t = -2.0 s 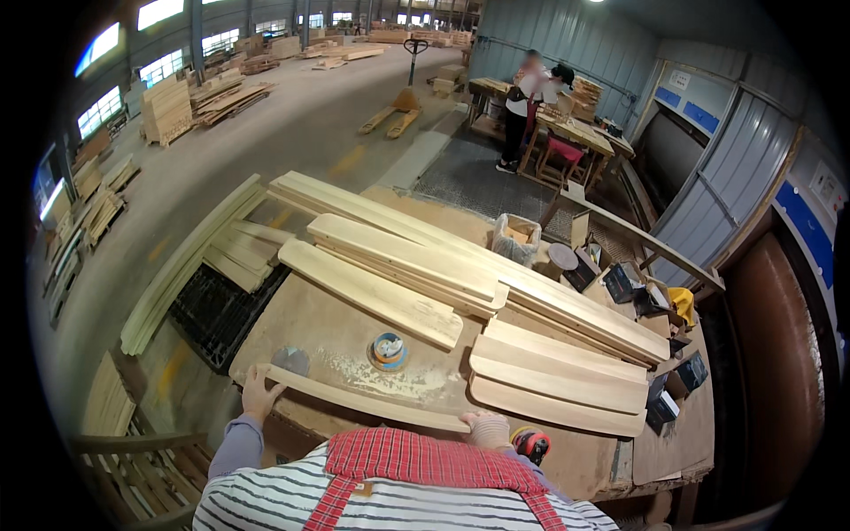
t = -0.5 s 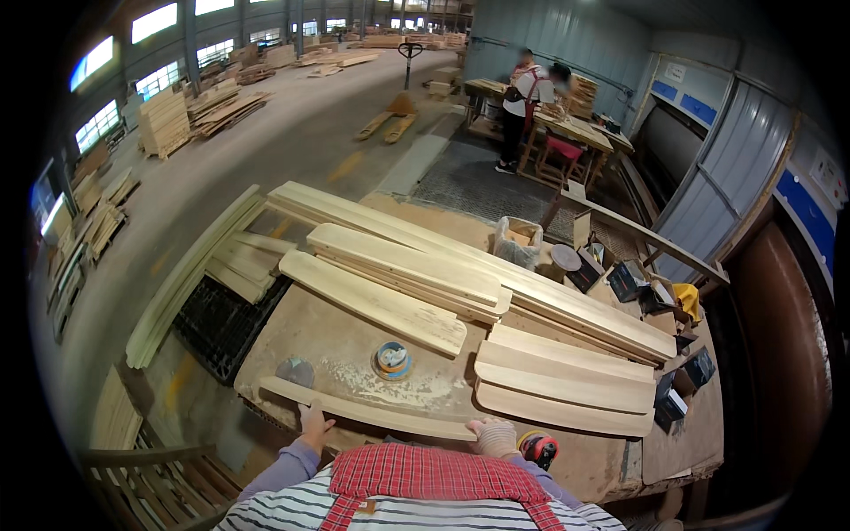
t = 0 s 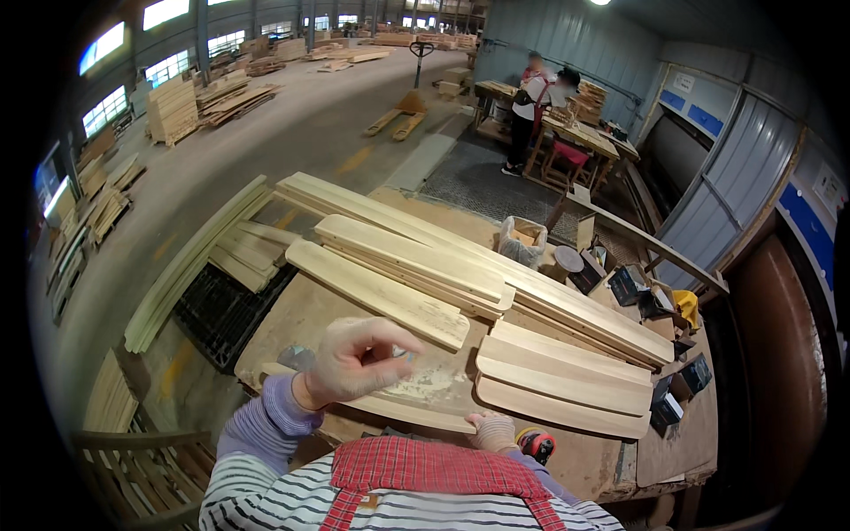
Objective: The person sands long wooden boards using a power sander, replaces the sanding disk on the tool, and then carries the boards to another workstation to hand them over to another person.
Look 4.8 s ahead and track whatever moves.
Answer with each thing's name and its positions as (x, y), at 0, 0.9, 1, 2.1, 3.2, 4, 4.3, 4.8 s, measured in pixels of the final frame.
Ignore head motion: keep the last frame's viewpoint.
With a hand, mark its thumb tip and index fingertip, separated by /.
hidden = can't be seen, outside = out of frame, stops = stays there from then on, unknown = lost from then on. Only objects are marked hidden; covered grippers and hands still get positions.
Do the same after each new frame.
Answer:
curved pale yellowish wooden board: (379, 406) (363, 403) (362, 401) (370, 369) (384, 421) (343, 429) (268, 425) (184, 416)
curved pinkish wooden board: (564, 376) (564, 376) (564, 376) (564, 376) (564, 376) (534, 395) (441, 409) (298, 379)
left hand: (414, 376)/(420, 356) (355, 396)/(358, 394) (350, 402)/(353, 401) (365, 400)/(359, 355) (345, 398)/(355, 401) (305, 414)/(317, 409) (240, 417)/(250, 408) (166, 411)/(174, 404)
right hand: (469, 434)/(471, 421) (464, 430)/(466, 418) (465, 429)/(467, 419) (505, 440)/(498, 409) (576, 408)/(588, 367) (562, 442)/(569, 395) (466, 466)/(472, 421) (322, 428)/(321, 422)

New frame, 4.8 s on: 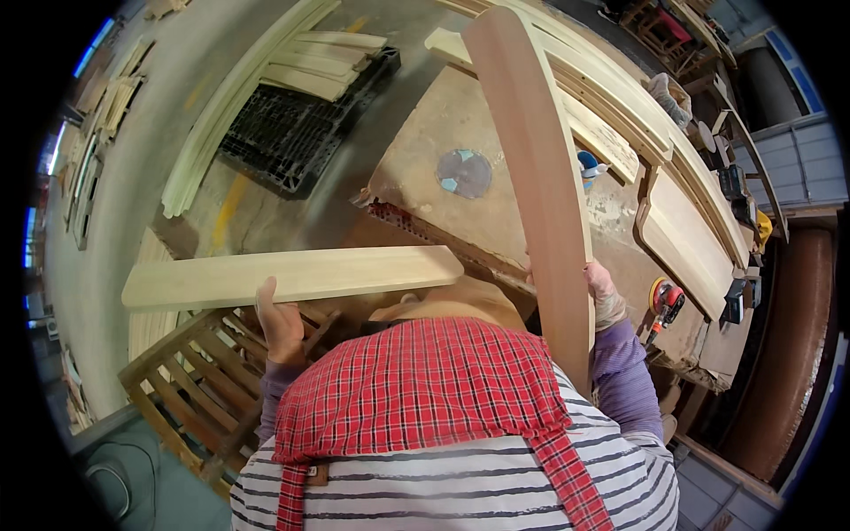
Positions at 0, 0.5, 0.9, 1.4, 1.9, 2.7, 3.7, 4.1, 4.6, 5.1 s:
curved pale yellowish wooden board: (295, 275) (224, 187) (213, 151) (210, 121) (235, 44) (235, 17) outside outside outside outside
curved pinkish wooden board: (547, 199) (469, 118) (394, 83) (310, 43) outside outside outside outside outside outside
left hand: (265, 278)/(275, 261) (199, 171)/(205, 170) (200, 133)/(197, 145) (203, 107)/(201, 119) (228, 35)/(226, 41) (224, 10)/(223, 21) outside outside outside outside
right hand: (593, 265)/(542, 253) (507, 192)/(473, 201) (419, 129)/(410, 136) (316, 69)/(334, 73) (345, 7)/(366, 9) outside outside outside outside outside

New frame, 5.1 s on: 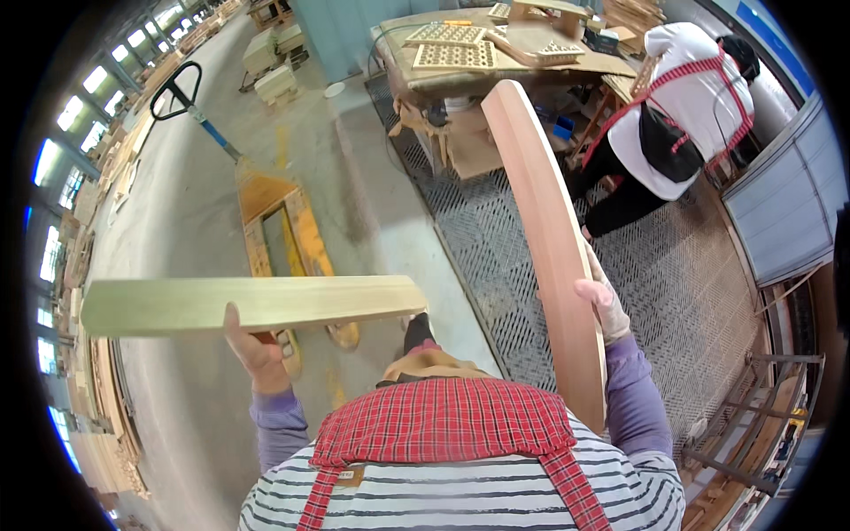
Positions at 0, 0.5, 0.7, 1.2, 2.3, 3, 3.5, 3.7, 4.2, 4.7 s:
curved pale yellowish wooden board: (255, 304) (308, 116) (343, 91) (399, 41) (451, 11) (447, 16) stops
curved pinkish wooden board: (555, 252) (489, 54) (491, 32) (489, 14) outside stops
left hand: (230, 304)/(237, 287) (241, 113)/(257, 107) (281, 81)/(295, 78) (354, 18)/(360, 22) (442, 3)/(431, 15) (437, 9)/(431, 21) (431, 19)/(439, 20) (444, 20)/(450, 23) (461, 62)/(466, 67) (461, 61)/(466, 65)
right hand: (583, 285)/(573, 237) (507, 57)/(499, 58) (502, 32)/(492, 35) (485, 18)/(483, 16) (497, 27)/(499, 27) (495, 30)/(494, 25) (493, 25)/(485, 17) (492, 25)/(486, 20) (491, 38)/(482, 28) (489, 42)/(482, 31)

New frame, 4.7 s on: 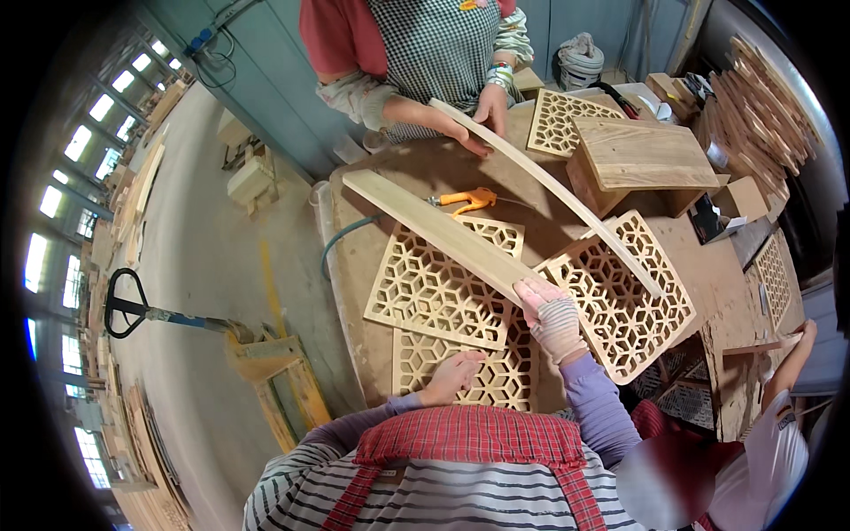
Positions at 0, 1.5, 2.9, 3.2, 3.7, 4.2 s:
curved pale yellowish wooden board: (448, 236) (448, 236) (442, 235) (438, 233) (434, 261) (438, 273)
left hand: (476, 362)/(485, 356) (478, 366)/(485, 362) (481, 366)/(490, 359) (479, 353)/(482, 355) (427, 259)/(454, 261) (443, 274)/(448, 264)
right hand: (533, 314)/(521, 286) (531, 312)/(518, 287) (531, 309)/(521, 289) (532, 306)/(521, 287) (502, 357)/(496, 322) (517, 368)/(514, 339)

